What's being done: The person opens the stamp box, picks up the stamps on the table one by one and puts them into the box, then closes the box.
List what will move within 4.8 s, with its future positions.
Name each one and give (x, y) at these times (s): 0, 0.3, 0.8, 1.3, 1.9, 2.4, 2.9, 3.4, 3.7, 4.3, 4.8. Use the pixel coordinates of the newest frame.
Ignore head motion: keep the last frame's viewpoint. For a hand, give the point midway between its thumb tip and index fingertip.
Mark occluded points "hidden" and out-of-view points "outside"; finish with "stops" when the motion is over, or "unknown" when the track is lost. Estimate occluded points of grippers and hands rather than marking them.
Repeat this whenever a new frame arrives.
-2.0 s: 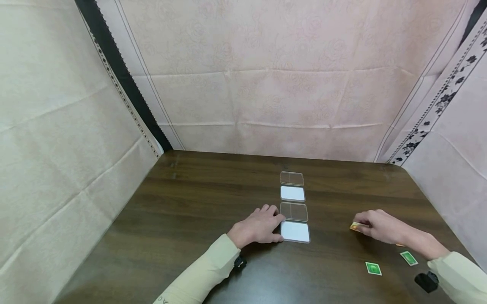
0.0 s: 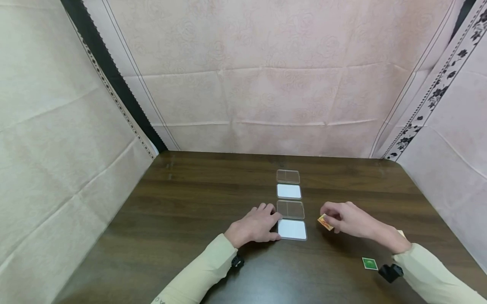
yellow-orange stamp: (326, 223) (323, 223) (318, 220) (310, 218) (302, 219) (298, 224) (298, 225) stops
right hand: (321, 219) (317, 220) (314, 217) (307, 215) (298, 217) (295, 220) (296, 221) stops

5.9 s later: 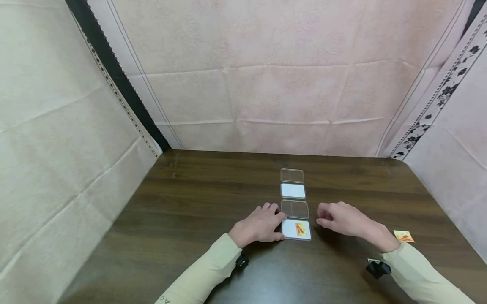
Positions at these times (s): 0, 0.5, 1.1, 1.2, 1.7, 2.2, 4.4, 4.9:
right hand: (317, 222) (325, 223) (342, 223) (344, 223) (357, 224) (370, 223) (399, 232) (402, 229)

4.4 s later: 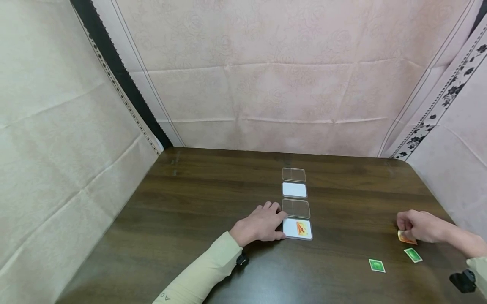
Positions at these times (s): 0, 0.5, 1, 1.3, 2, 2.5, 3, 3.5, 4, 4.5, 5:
yellow-orange stamp: (407, 237) (407, 237) (398, 229) (391, 225) (376, 221) (362, 220) (347, 221) (333, 222) (323, 221) (309, 222) (302, 223)
right hand: (401, 232) (404, 230) (398, 224) (391, 221) (377, 218) (364, 217) (349, 218) (333, 220) (322, 219) (309, 219) (302, 220)

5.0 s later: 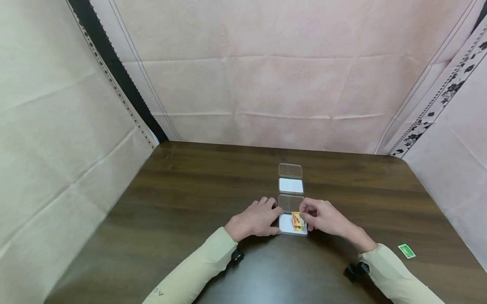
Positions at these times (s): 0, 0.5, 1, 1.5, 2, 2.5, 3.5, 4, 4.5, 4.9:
yellow-orange stamp: (298, 220) (290, 220) (287, 222) stops
right hand: (298, 216) (291, 217) (289, 218) (288, 220) (288, 220) (288, 221) (294, 222) (303, 222) (314, 227) (328, 232)

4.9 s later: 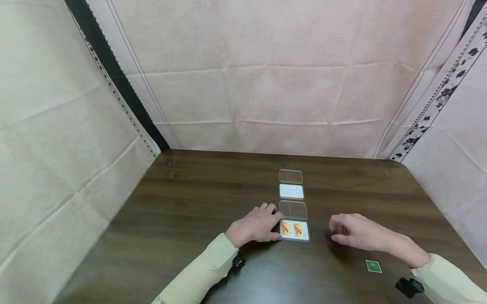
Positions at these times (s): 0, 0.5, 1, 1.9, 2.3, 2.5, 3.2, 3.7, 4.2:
left hand: (282, 228) (281, 223) (279, 209) (278, 192) (279, 192) stops
right hand: (329, 236) (342, 243) (357, 253) (368, 264) stops

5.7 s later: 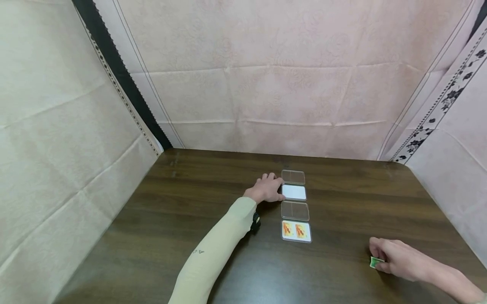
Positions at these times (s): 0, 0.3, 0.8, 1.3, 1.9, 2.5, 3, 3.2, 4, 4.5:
green stamp: (376, 263) (376, 263) (375, 262) (369, 254) (360, 243) (349, 230) (340, 220) (338, 217) (324, 210) (314, 204)
right hand: (372, 263) (373, 262) (373, 259) (366, 251) (358, 241) (349, 229) (341, 219) (339, 217) (325, 210) (315, 203)

